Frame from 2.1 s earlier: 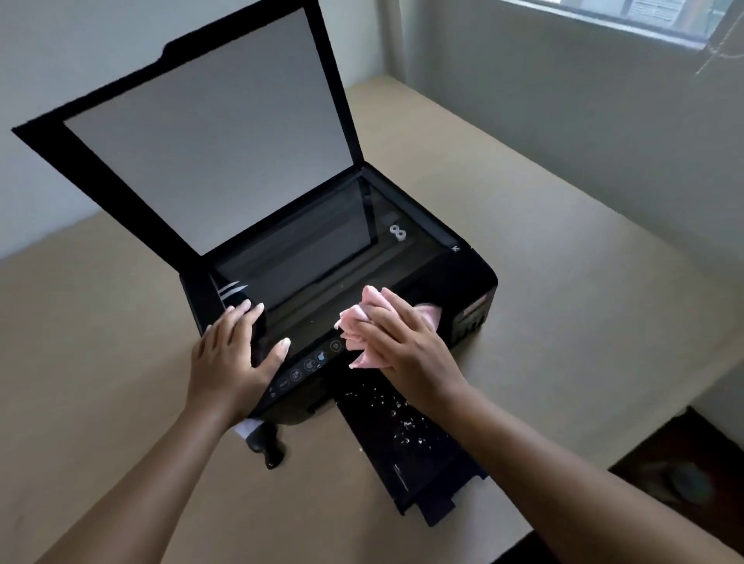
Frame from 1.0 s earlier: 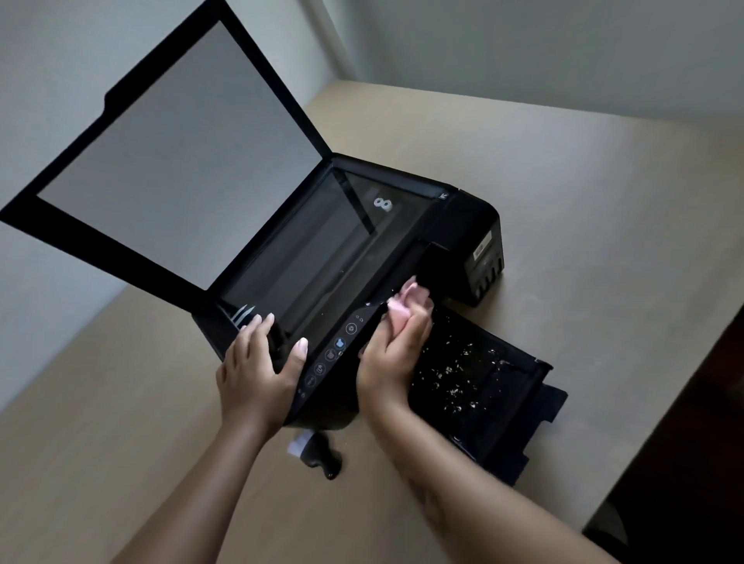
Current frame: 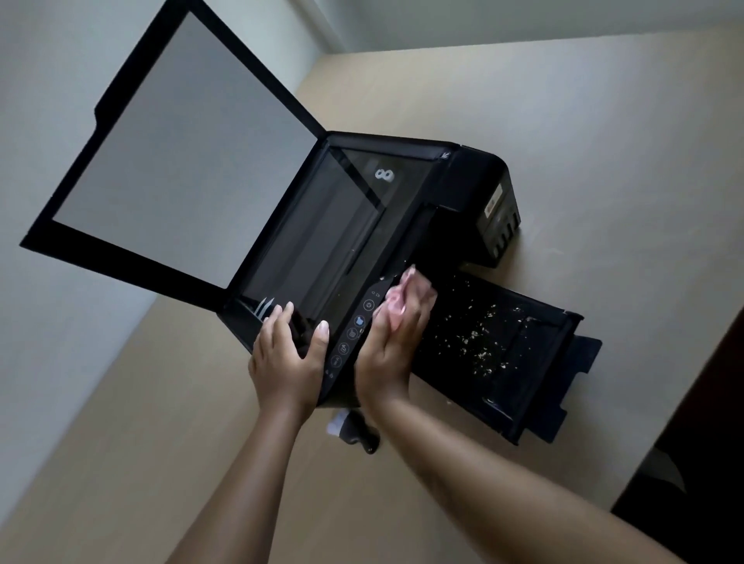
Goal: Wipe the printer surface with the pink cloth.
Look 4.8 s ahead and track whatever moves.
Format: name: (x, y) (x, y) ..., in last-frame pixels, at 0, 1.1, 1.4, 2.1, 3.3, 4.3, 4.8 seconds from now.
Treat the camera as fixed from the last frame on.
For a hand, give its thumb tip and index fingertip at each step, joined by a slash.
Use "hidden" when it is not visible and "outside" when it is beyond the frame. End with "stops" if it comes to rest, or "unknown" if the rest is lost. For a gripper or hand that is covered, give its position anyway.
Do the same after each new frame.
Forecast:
pink cloth: (405, 295) (404, 297) (422, 271) (409, 292) (459, 205) (494, 249) (494, 264)
left hand: (321, 327)/(290, 302) (311, 325)/(290, 303) (310, 325)/(289, 303) (311, 325)/(291, 303) (308, 327)/(288, 305) (363, 344)/(314, 305) (352, 359)/(311, 314)
right hand: (382, 307)/(405, 275) (385, 303)/(412, 273) (402, 279)/(423, 256) (387, 302)/(407, 280) (474, 231)/(445, 203) (484, 240)/(476, 244) (493, 251)/(481, 257)

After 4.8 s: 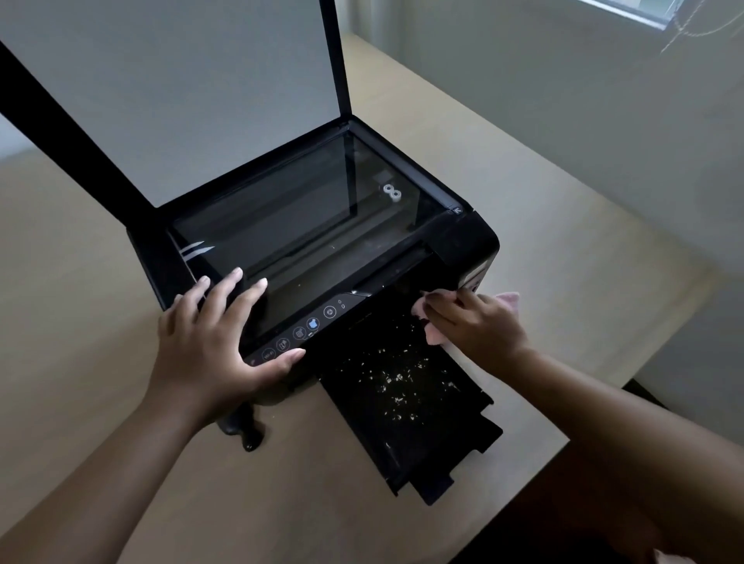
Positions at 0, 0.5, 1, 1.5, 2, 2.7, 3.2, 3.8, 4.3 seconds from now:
pink cloth: (448, 314) (516, 291) (489, 268) (443, 246) (497, 295) (475, 314) (475, 301) (465, 328) (454, 334)
right hand: (453, 303)/(438, 302) (516, 272)/(519, 266) (488, 255)/(488, 247) (432, 270)/(440, 232) (484, 306)/(501, 281) (484, 345)/(468, 316) (476, 327)/(474, 291) (455, 356)/(441, 328) (475, 356)/(447, 317)

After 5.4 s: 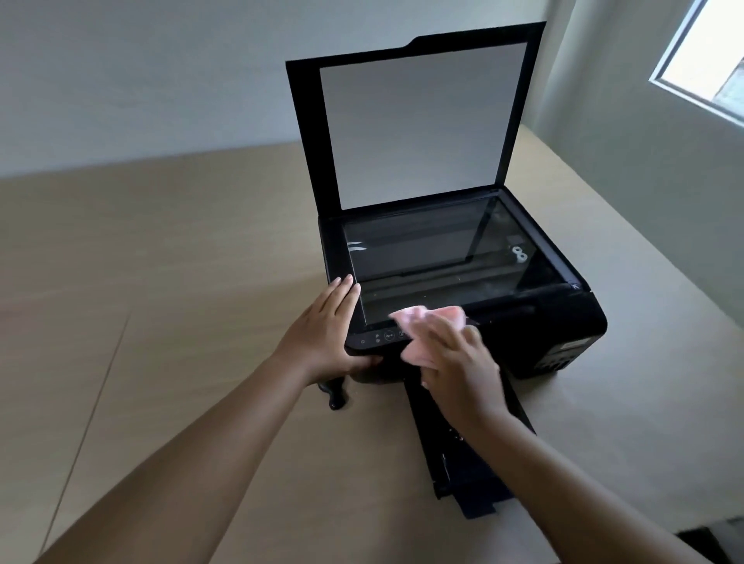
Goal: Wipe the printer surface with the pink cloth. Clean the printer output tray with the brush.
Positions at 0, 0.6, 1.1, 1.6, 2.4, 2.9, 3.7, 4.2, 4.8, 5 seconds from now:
pink cloth: (425, 330) (490, 325) (484, 329) (536, 302) (542, 297) (499, 325) (357, 443) stops
small black brush with white bristles: (334, 391) (334, 391) (334, 391) (334, 391) (334, 391) (332, 387) (328, 381) (329, 390) (501, 374) (508, 363)
left hand: (382, 356)/(355, 280) (403, 346)/(363, 277) (418, 340)/(361, 284) (416, 342)/(361, 284) (415, 342)/(362, 287) (390, 371)/(359, 329) (289, 500)/(260, 472) (348, 490)/(321, 445) (389, 466)/(376, 420) (392, 467)/(366, 418)
right hand: (424, 369)/(406, 318) (495, 366)/(484, 315) (500, 365)/(487, 317) (532, 335)/(533, 298) (546, 321)/(542, 295) (532, 350)/(509, 319) (334, 408)/(323, 385) (339, 406)/(342, 407) (506, 383)/(508, 373) (508, 372)/(509, 359)

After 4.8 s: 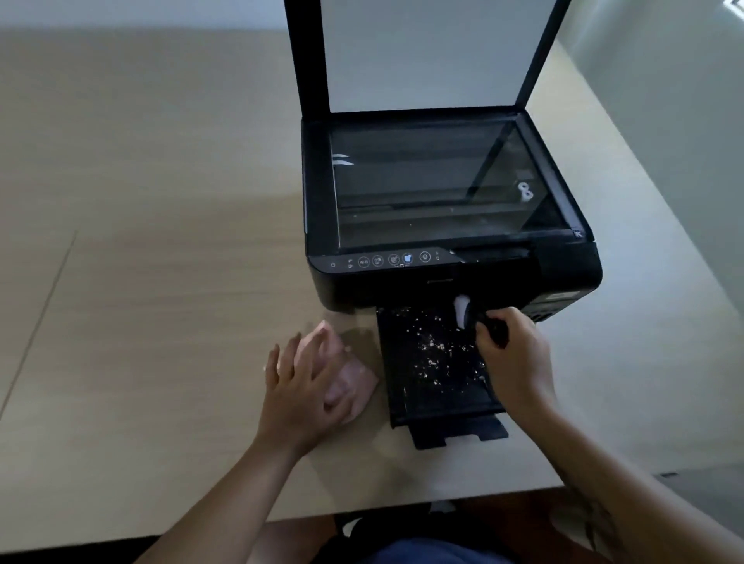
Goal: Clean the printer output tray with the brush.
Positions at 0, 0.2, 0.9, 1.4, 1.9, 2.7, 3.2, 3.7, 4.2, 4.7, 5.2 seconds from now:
small black brush with white bristles: (478, 319) (488, 309) (458, 316) (400, 332) (438, 333) (398, 357) (455, 361) (498, 360) (463, 375) (418, 397) (417, 398)
left hand: (350, 394)/(342, 349) (353, 395)/(333, 346) (336, 385)/(304, 338) (346, 380)/(313, 337) (345, 378)/(313, 335) (344, 381)/(311, 336) (345, 381)/(312, 335) (346, 379)/(312, 336) (329, 356)/(304, 320) (389, 239)/(380, 204) (392, 228)/(378, 187)
right hand: (481, 328)/(486, 318) (486, 317)/(490, 305) (456, 310)/(461, 318) (399, 328)/(405, 334) (432, 342)/(437, 333) (391, 355)/(400, 358) (447, 369)/(453, 364) (494, 365)/(497, 366) (456, 377)/(463, 385) (417, 406)/(423, 406) (412, 406)/(417, 407)

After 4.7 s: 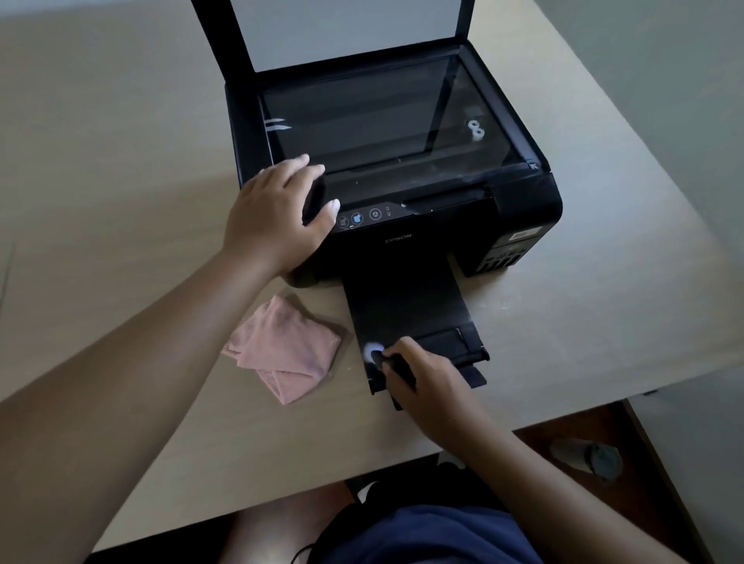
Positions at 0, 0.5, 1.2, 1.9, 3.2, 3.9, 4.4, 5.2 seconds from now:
small black brush with white bristles: (388, 359) (387, 360) (462, 340) (427, 348) (392, 369) (483, 332) (446, 331) (405, 387)
left hand: (331, 201)/(318, 164) (334, 188)/(314, 146) stops
right hand: (387, 368)/(394, 367) (382, 369)/(387, 369) (452, 336)/(463, 350) (427, 340)/(437, 350) (391, 353)/(398, 360) (471, 323)/(489, 337) (440, 325)/(453, 338) (406, 375)/(416, 380)

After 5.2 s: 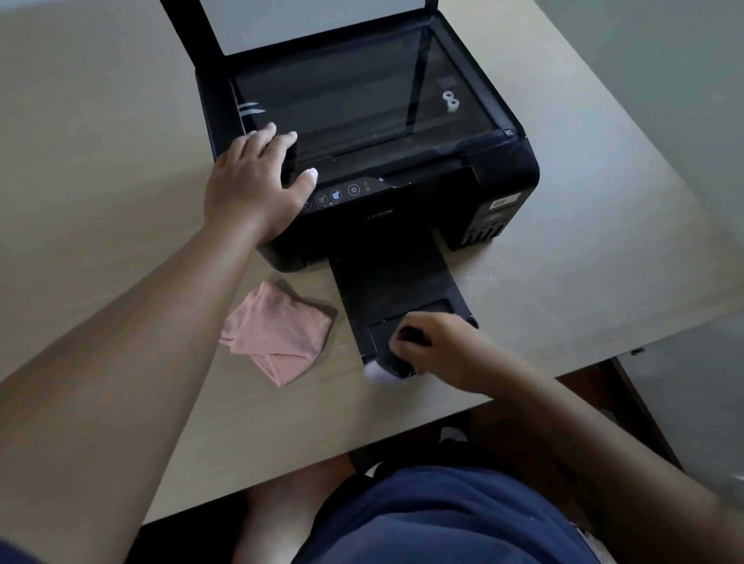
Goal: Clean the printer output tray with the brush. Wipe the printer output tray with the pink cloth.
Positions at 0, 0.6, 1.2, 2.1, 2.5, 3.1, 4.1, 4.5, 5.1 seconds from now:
pink cloth: (277, 331) (277, 331) (277, 331) (277, 331) (277, 331) (277, 331) (277, 331) (277, 331) (247, 364)
small black brush with white bristles: (394, 358) (471, 295) (384, 316) (363, 283) (365, 287) (405, 271) (249, 301) (233, 303) (228, 307)
left hand: (309, 168)/(289, 129) (309, 168)/(289, 129) (309, 169)/(290, 130) (308, 172)/(289, 131) (307, 171)/(290, 130) (307, 174)/(290, 137) (258, 381)/(245, 344) (201, 392)/(179, 365) (162, 288)/(150, 259)
right hand: (395, 347)/(405, 351) (466, 290)/(478, 303) (385, 322)/(394, 319) (368, 292)/(367, 288) (377, 294)/(370, 288) (415, 286)/(408, 268) (281, 312)/(262, 293) (277, 317)/(253, 296) (249, 381)/(223, 366)

